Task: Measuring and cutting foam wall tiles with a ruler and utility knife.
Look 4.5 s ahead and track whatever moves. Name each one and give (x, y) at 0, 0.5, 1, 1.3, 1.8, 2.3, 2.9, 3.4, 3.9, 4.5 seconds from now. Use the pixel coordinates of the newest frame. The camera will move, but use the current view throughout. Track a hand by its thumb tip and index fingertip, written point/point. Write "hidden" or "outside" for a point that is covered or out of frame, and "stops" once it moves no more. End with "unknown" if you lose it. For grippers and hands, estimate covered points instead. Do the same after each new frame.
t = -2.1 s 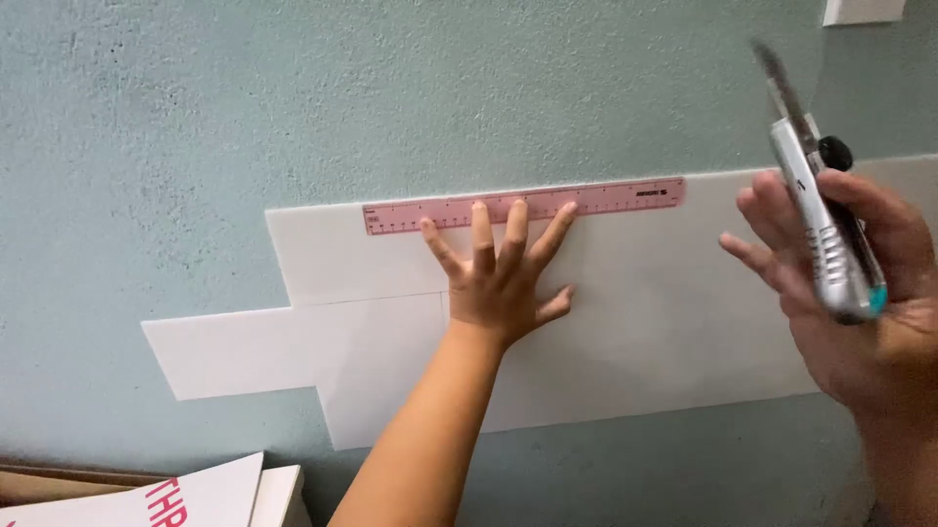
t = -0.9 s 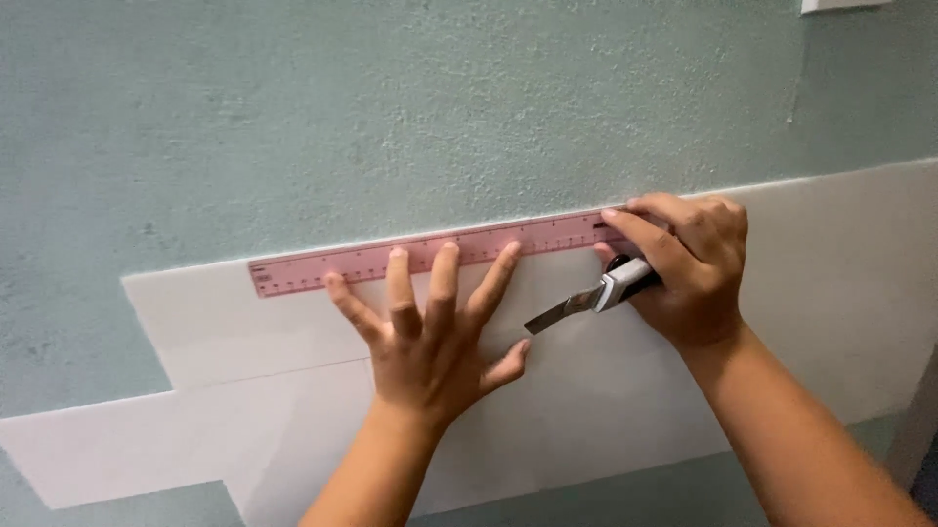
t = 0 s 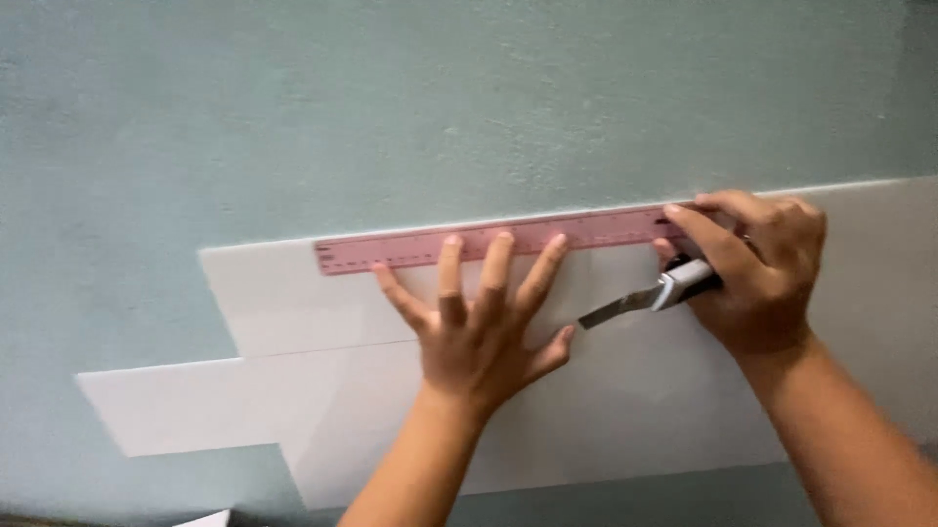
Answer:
pink plastic ruler: (506, 237) (420, 256) (412, 252) (407, 249) (410, 247) (409, 243) (411, 245) (411, 245) (410, 244) (424, 245)
silver and black utility knife: (677, 284) (587, 310) (583, 307) (579, 307) (580, 306) (579, 304) (582, 303) (582, 302) (580, 303) (589, 304)
left hand: (582, 324)/(559, 241) (393, 259)/(329, 258) (374, 269)/(313, 273) (357, 270)/(312, 275) (351, 267)/(303, 271) (351, 266)/(303, 264) (353, 261)/(303, 262) (353, 263)/(304, 265) (352, 265)/(305, 265) (364, 268)/(307, 269)
right hand: (661, 240)/(670, 214) (570, 246)/(591, 243) (578, 241)/(589, 241) (575, 241)/(593, 237) (577, 242)/(594, 240) (578, 240)/(593, 237) (580, 241)/(593, 238) (579, 240)/(592, 239) (579, 240)/(590, 240) (586, 248)/(596, 242)

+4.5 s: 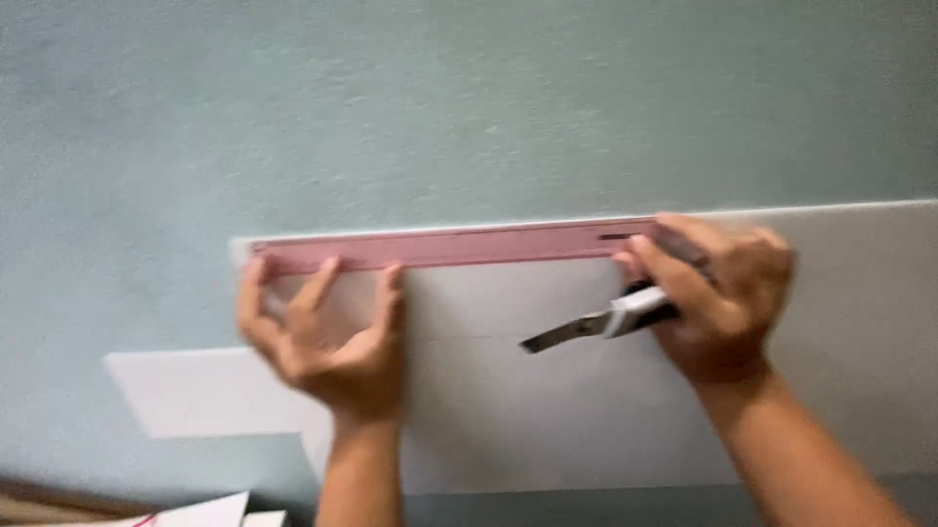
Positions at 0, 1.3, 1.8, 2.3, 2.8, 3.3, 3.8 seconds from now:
pink plastic ruler: (456, 246) (484, 247) (447, 250) (427, 251) stops
silver and black utility knife: (624, 313) (673, 320) (639, 327) (620, 327) stops
left hand: (394, 267)/(335, 265) (385, 265)/(292, 258) (372, 268)/(290, 252) (393, 262)/(280, 267) stops
right hand: (624, 255)/(636, 250) (647, 262)/(645, 243) (642, 255)/(642, 257) (625, 253)/(629, 254) stops

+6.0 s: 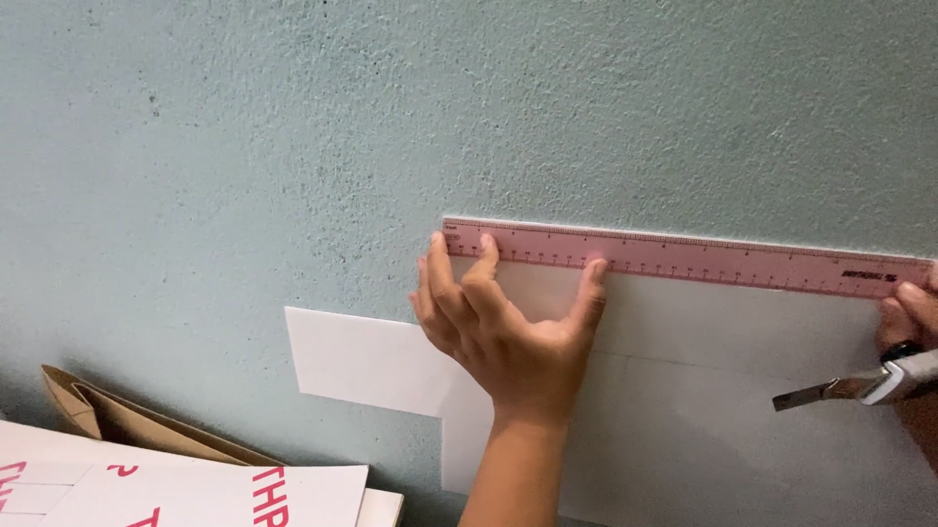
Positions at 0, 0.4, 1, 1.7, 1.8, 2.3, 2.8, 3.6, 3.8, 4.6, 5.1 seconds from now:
pink plastic ruler: (671, 258) (667, 257) (636, 255) (636, 254) (635, 255) (652, 258) stops
silver and black utility knife: hidden (892, 388) (875, 382) (873, 383) (872, 383) (872, 381) (862, 377) (868, 381) (865, 382) stops
left hand: (599, 262)/(488, 243) (611, 269)/(490, 242) (599, 262)/(473, 247) (596, 262)/(477, 251) (595, 261)/(477, 249) (597, 266)/(474, 244) (587, 265)/(479, 244) (587, 258)/(481, 244) (592, 264)/(469, 241) (696, 369)/(638, 267) (683, 368)/(645, 268)

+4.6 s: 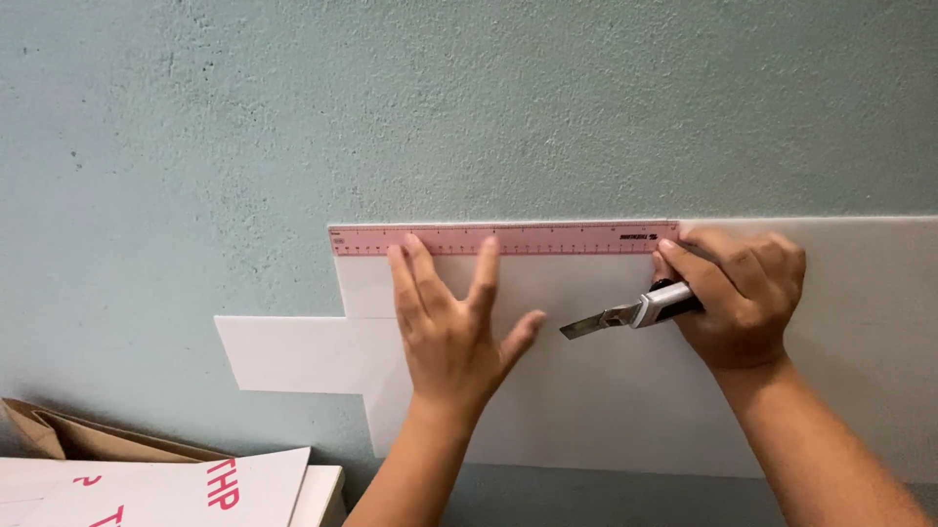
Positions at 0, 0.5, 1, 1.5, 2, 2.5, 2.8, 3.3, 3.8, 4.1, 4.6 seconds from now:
silver and black utility knife: (651, 306) (653, 305) (670, 296) (430, 248) (430, 217) stops
left hand: (546, 314)/(490, 242) (532, 314)/(500, 243) (559, 328)/(540, 249) (543, 313)/(535, 251) (556, 323)/(526, 248) (558, 325)/(532, 252) stops
right hand: (659, 244)/(663, 253) (660, 243)/(665, 251) (662, 254)/(669, 248) (447, 289)/(478, 264) (487, 224)/(394, 222) (482, 221)/(386, 225) (486, 218)/(387, 222) (482, 217)/(385, 221) (486, 226)/(387, 223) stops

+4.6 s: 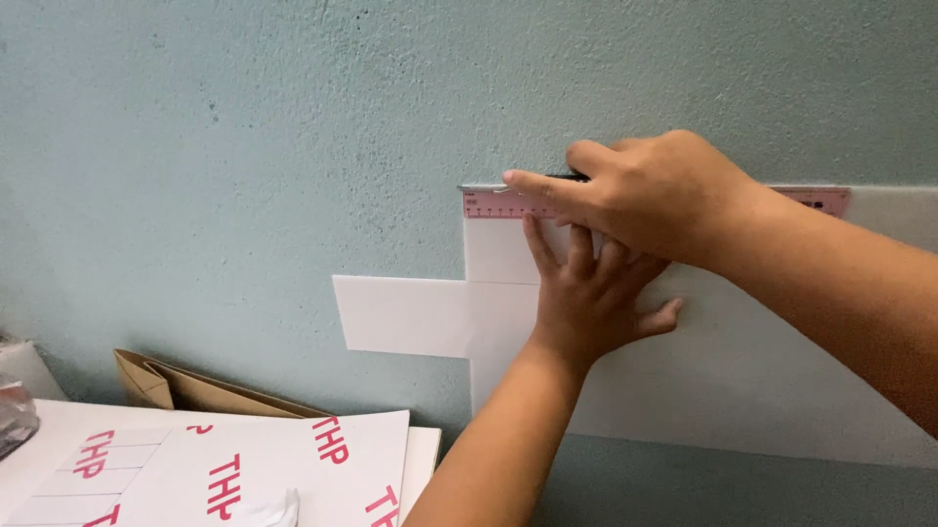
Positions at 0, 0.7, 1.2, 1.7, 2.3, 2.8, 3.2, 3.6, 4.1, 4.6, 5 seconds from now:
silver and black utility knife: (560, 179) (564, 179) (571, 179) (585, 178) (597, 178) (601, 176) (617, 176) (611, 177) (571, 177) (560, 176) (597, 177)
right hand: (605, 193)/(518, 185) (621, 184)/(523, 185) (612, 191)/(530, 187) (635, 183)/(539, 185) (642, 186)/(554, 187) (645, 184)/(560, 187) (660, 185)/(574, 186) (651, 192)/(567, 187) (626, 187)/(531, 186) (611, 191)/(517, 183) (651, 184)/(551, 185)

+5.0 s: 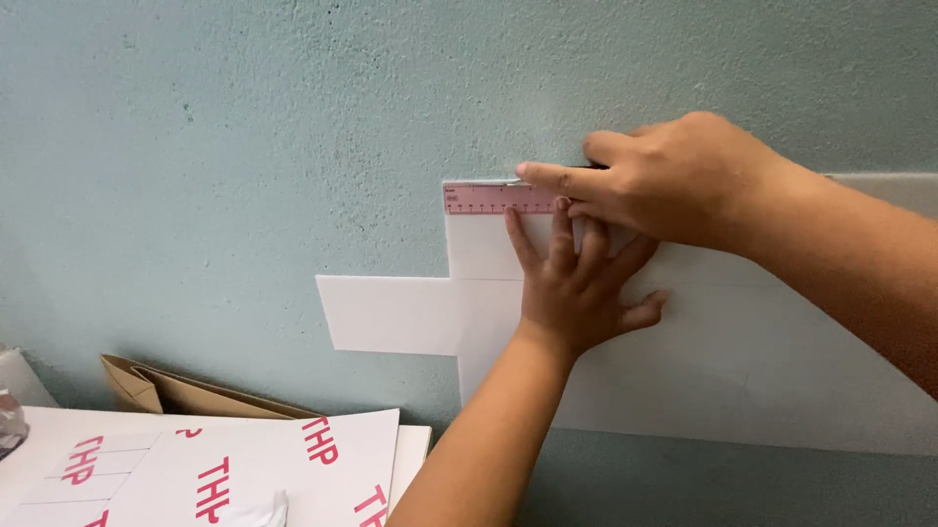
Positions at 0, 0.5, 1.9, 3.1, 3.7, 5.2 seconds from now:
silver and black utility knife: (579, 170) (567, 170) (552, 170) (563, 171) (597, 170) (669, 168)
right hand: (634, 175)/(533, 179) (621, 180)/(524, 180) (599, 181)/(508, 179) (609, 182)/(519, 179) (644, 178)/(553, 181) (693, 184)/(619, 182)

